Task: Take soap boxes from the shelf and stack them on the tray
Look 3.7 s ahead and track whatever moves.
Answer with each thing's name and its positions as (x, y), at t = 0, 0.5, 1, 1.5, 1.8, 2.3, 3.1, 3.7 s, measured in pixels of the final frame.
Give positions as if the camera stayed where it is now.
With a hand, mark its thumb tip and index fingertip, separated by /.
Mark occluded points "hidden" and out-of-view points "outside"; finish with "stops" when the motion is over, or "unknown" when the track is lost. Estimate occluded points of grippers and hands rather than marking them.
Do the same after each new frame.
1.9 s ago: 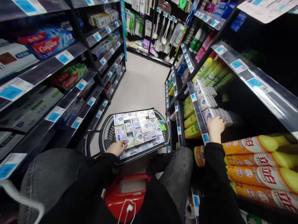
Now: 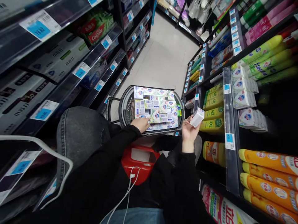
pink and white soap box: (197, 117) (187, 106) (173, 106) stops
pink and white soap box: (247, 118) (247, 118) (247, 118) (247, 118) (247, 118) (249, 116) (220, 136) (206, 120)
right hand: (200, 119)/(194, 116) (185, 110)/(187, 110) (174, 105)/(174, 104) (171, 111)/(172, 102) (187, 102)/(190, 95) (248, 116)/(249, 114) (217, 136)/(211, 127) (206, 124)/(204, 118)

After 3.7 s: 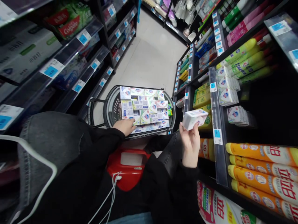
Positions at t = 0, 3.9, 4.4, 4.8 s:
pink and white soap box: (195, 118) (167, 117) stops
right hand: (195, 122)/(193, 117) (138, 134)/(140, 131) (138, 134)/(139, 130) (137, 135)/(139, 134)

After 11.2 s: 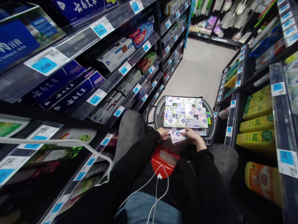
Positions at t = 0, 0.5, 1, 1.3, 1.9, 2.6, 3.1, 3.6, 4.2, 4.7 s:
pink and white soap box: (178, 136) (177, 135) (176, 134) (175, 135) (175, 132) (176, 131) (176, 131) (176, 131) (191, 96) (180, 97)
white soap box with yellow trim: (169, 101) (169, 101) (169, 101) (169, 101) (168, 100) (174, 96) (173, 97) (173, 97) (170, 95) (170, 96)
left hand: (170, 131)/(168, 132) (166, 121)/(165, 123) (167, 121)/(166, 122) (168, 116)/(162, 111) (171, 108)/(163, 100) (167, 101)/(171, 95) (166, 101)/(170, 95) (167, 102)/(171, 94) (155, 102)/(154, 99) (167, 101)/(169, 93)

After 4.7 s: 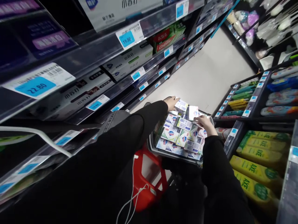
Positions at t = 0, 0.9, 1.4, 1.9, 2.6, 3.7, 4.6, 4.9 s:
white soap box with barcode: (185, 124) (185, 124) (180, 123) (176, 116) (175, 114) (176, 121) (176, 119) (176, 119)
right hand: (194, 118)/(196, 120) (186, 121)/(190, 115) (179, 127)/(182, 118) (174, 111)/(183, 113) (170, 113)/(178, 115) (182, 135)/(189, 137) (182, 130)/(190, 132) (188, 116)/(195, 109)

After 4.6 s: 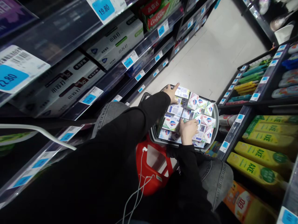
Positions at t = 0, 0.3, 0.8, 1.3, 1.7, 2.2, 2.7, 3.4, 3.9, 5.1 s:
green and white soap box: (184, 128) (184, 128) (184, 128) (184, 128) (184, 127) (184, 126) (184, 128) (186, 115) stops
left hand: (178, 105)/(177, 84) (177, 99)/(178, 85) (177, 99)/(178, 86) (177, 99)/(177, 84) (177, 99)/(178, 84) (177, 99)/(171, 83) (172, 118)/(168, 107) (172, 105)/(168, 96) (173, 106)/(168, 102) (173, 106)/(168, 102)
right hand: (183, 119)/(191, 120) (189, 104)/(197, 96) (186, 98)/(189, 90) (190, 96)/(194, 92) (182, 122)/(192, 123) (181, 120)/(188, 120) (180, 135)/(184, 121) (181, 109)/(194, 111) (184, 119)/(188, 110) (180, 97)/(181, 90)

